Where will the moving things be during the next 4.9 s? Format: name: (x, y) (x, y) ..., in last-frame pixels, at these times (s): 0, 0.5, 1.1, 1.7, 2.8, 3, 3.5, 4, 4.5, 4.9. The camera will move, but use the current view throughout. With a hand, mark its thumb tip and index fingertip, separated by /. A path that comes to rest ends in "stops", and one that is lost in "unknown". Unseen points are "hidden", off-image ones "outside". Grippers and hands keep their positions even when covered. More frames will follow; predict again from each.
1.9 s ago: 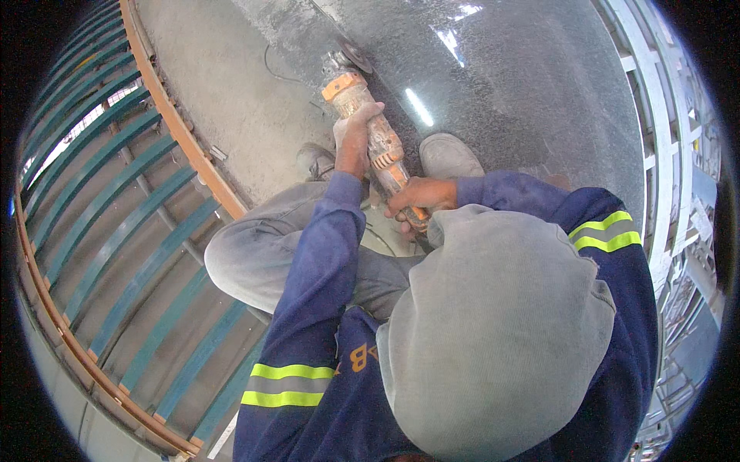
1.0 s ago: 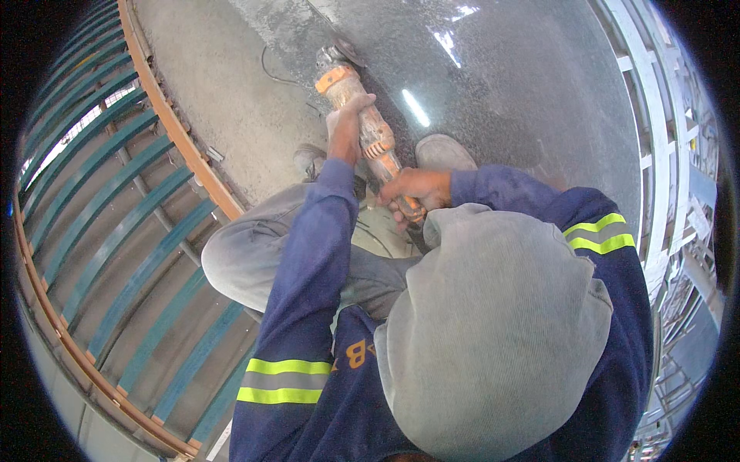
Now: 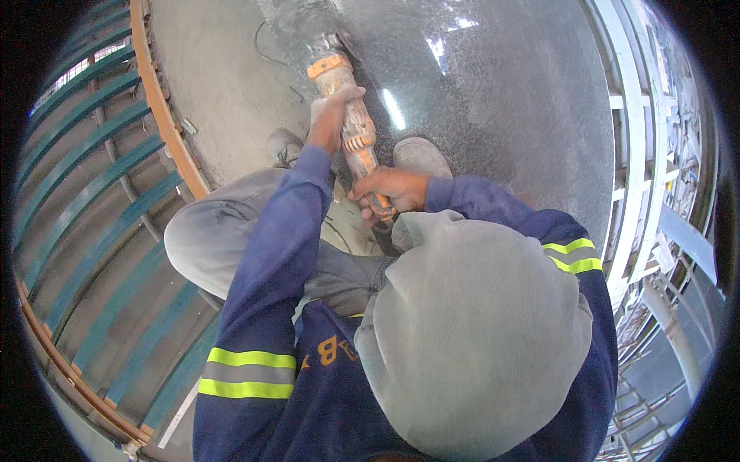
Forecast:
left hand: (361, 93)/(357, 94) (363, 102)/(359, 103) (360, 91)/(357, 94) (364, 104)/(359, 106) (363, 104)/(358, 105) (361, 105)/(357, 105) (362, 96)/(358, 98) (361, 106)/(357, 109) (361, 97)/(357, 100) (362, 104)/(357, 109)
right hand: (354, 196)/(357, 197) (355, 211)/(358, 210) (354, 196)/(353, 193) (355, 213)/(358, 211) (355, 214)/(356, 210) (353, 214)/(356, 211) (352, 204)/(353, 199) (351, 215)/(354, 213) (352, 203)/(353, 200) (350, 215)/(353, 213)

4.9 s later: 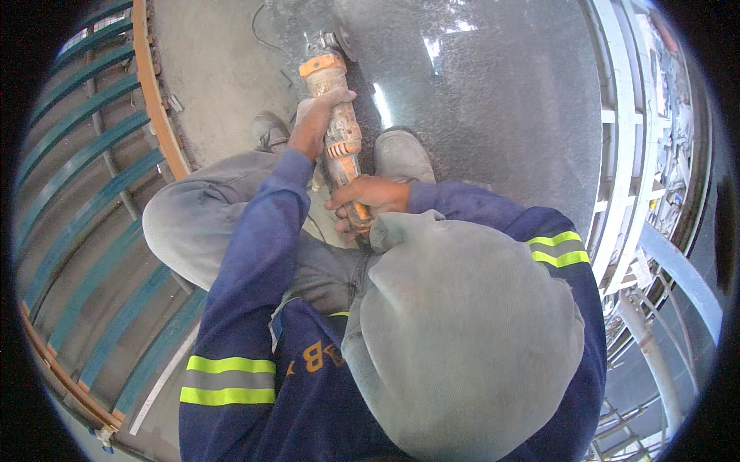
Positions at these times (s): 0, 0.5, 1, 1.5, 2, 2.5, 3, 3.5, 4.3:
orange angle grinder: (338, 120) (336, 118) (338, 118) (335, 119) (338, 116) (287, 128) (283, 120) (254, 131) (266, 230)
left hand: (352, 94)/(346, 98) (348, 93)/(343, 96) (350, 95)/(347, 98) (347, 94)/(342, 98) (349, 94)/(346, 95) (291, 105)/(290, 102) (275, 102)/(284, 102) (253, 112)/(263, 111) (264, 212)/(274, 206)
right hand: (330, 206)/(333, 203) (328, 200)/(329, 198) (329, 204)/(332, 202) (325, 205)/(329, 202) (331, 200)/(332, 198) (315, 216)/(318, 210) (316, 201)/(324, 198) (413, 171)/(434, 164) (469, 306)/(476, 299)

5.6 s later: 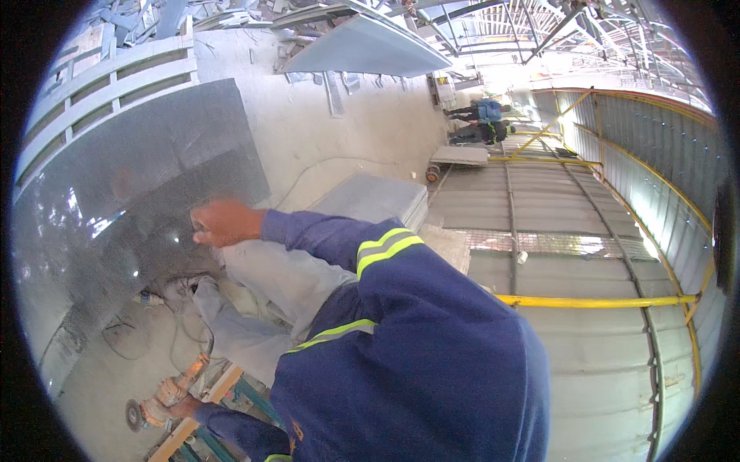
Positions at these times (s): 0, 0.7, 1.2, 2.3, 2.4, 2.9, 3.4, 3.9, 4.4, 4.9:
orange angle grinder: (173, 393) (164, 388) (156, 398) (142, 341) (135, 337) (105, 321) (98, 323) stops
left hand: (156, 397)/(153, 388) (152, 395)/(144, 384) (144, 397)/(143, 394) (130, 339)/(131, 337) (125, 336)/(126, 334) (95, 319)/(96, 320) stops
right hand: (199, 241)/(204, 225) (247, 306)/(241, 303) (263, 351)/(255, 343) (184, 319)/(162, 305) (179, 320)/(156, 306) (134, 302)/(122, 293) (124, 308)/(114, 299) stops

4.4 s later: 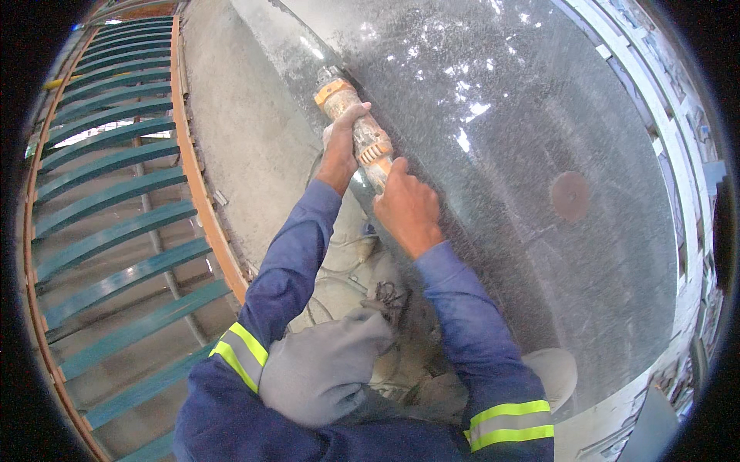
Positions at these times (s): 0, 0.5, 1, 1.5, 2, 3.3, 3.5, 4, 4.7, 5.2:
right hand: (384, 195)/(401, 177) (390, 201)/(403, 182) (386, 194)/(399, 178) (392, 204)/(405, 186) (390, 199)/(402, 182) (389, 204)/(406, 183) (388, 194)/(401, 177) (392, 209)/(407, 185) (391, 203)/(405, 185) (387, 200)/(401, 180)

